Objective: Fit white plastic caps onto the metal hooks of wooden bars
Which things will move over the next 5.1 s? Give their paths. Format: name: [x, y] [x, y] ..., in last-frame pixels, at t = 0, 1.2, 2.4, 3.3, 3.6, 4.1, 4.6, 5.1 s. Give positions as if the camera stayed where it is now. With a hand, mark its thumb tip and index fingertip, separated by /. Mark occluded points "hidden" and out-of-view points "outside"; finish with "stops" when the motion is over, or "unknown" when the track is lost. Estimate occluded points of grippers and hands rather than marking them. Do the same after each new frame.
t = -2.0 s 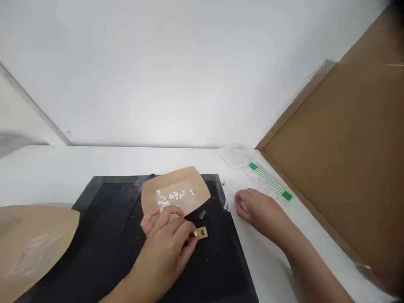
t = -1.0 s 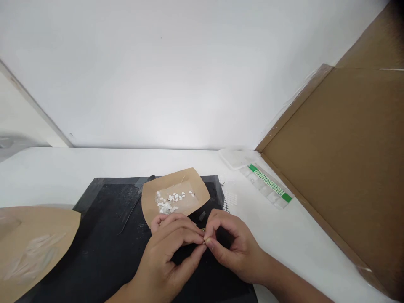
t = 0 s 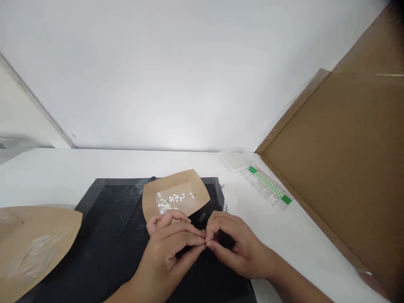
left hand: [202, 239]/[208, 246] [200, 232]/[205, 230] [200, 231]/[203, 227] [199, 231]/[200, 231] stops
right hand: [208, 244]/[210, 247] [209, 230]/[209, 234] [210, 230]/[211, 234] [210, 230]/[209, 234] [209, 231]/[209, 234] [209, 232]/[208, 236] [210, 234]/[207, 235] [210, 240]/[207, 238]

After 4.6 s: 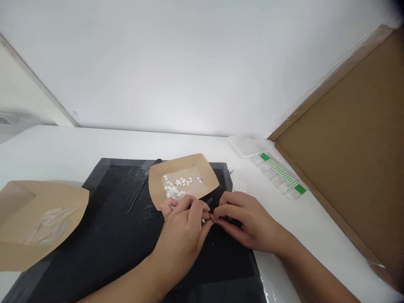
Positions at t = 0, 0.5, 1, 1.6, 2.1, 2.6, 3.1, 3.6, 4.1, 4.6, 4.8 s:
left hand: [206, 215]/[208, 216] [205, 214]/[208, 215] [205, 213]/[209, 217] [207, 216]/[209, 220] [204, 220]/[201, 224] [203, 220]/[202, 224] [199, 219]/[203, 227] [198, 218]/[203, 226] [198, 217]/[205, 224] [206, 219]/[210, 223] [202, 217]/[205, 219]

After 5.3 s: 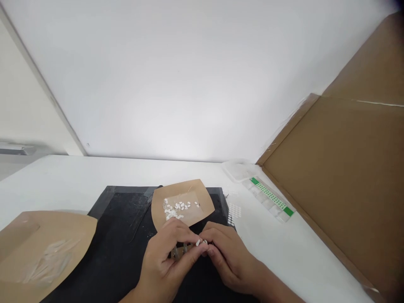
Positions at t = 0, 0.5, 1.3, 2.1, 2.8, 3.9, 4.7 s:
small metal hook piece: [205, 242] [196, 228] [203, 238] [205, 240] [204, 244] [206, 241] [202, 235]
white plastic cap: [198, 242] [188, 230] [198, 234] [201, 241] [201, 245] hidden hidden
left hand: [202, 242]/[201, 246] [191, 230]/[191, 234] [196, 236]/[201, 233] [192, 240]/[201, 242] [194, 245]/[205, 245] [198, 240]/[202, 236] [195, 236]/[202, 235]
right hand: [207, 250]/[199, 252] [196, 234]/[198, 251] [200, 241]/[200, 246] [205, 243]/[201, 244] [205, 243]/[203, 245] [205, 249]/[204, 247] [206, 238]/[207, 244]

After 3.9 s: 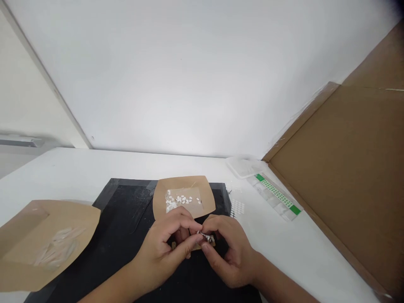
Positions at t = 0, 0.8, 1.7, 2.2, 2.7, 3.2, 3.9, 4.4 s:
small metal hook piece: [205, 237] [201, 231] [202, 238] [201, 239] [198, 243] stops
left hand: [197, 235]/[202, 232] [195, 231]/[202, 230] [195, 241]/[200, 246] [193, 243]/[197, 244] [192, 245]/[192, 250] [196, 245]/[198, 245] [195, 241]/[195, 246] [194, 246]/[192, 250]
right hand: [205, 244]/[203, 242] [206, 233]/[206, 240] [206, 237]/[211, 249] [205, 240]/[208, 250] [202, 247]/[207, 254] [202, 247]/[208, 252] [200, 246]/[207, 251] [199, 245]/[204, 251]

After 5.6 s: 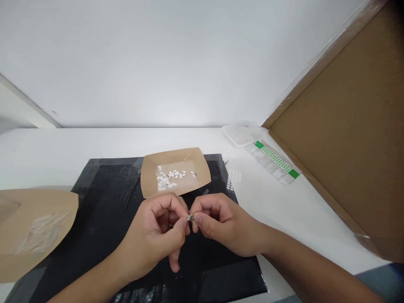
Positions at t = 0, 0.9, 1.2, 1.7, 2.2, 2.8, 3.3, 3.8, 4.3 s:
small metal hook piece: [191, 218] [195, 207] [195, 205] [196, 213] [194, 219] [193, 211] [192, 215] [196, 216] [200, 208]
left hand: [195, 218]/[183, 227] [189, 210]/[194, 211] [190, 206]/[193, 210] [192, 213]/[194, 216] [193, 220]/[191, 216] [191, 215]/[192, 215] [184, 216]/[193, 219] [188, 215]/[197, 215] [187, 213]/[198, 212]
right hand: [188, 226]/[198, 232] [194, 212]/[201, 221] [193, 205]/[199, 218] [199, 215]/[201, 224] [200, 215]/[196, 218] [197, 211]/[201, 216] [196, 220]/[197, 217] [201, 220]/[203, 220] [200, 211]/[195, 214]

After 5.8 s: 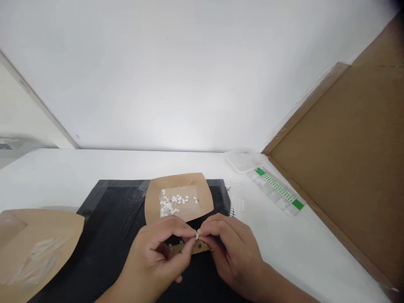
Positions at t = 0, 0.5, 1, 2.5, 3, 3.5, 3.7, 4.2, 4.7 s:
small metal hook piece: [198, 235] [196, 234] [189, 239] [195, 236] [195, 237] [197, 239] [197, 239] [199, 244] [201, 253]
left hand: [191, 240]/[197, 238] [191, 240]/[196, 235] [186, 243]/[185, 246] [197, 240]/[195, 237] [194, 236]/[195, 240] [193, 236]/[196, 237] [194, 236]/[197, 239] [197, 251]/[198, 243] [193, 257]/[198, 255]
right hand: [205, 234]/[202, 238] [207, 235]/[203, 234] [199, 243]/[193, 239] [203, 238]/[200, 239] [203, 237]/[199, 239] [203, 236]/[200, 237] [202, 236]/[200, 237] [203, 239]/[200, 240] [207, 245]/[202, 247]

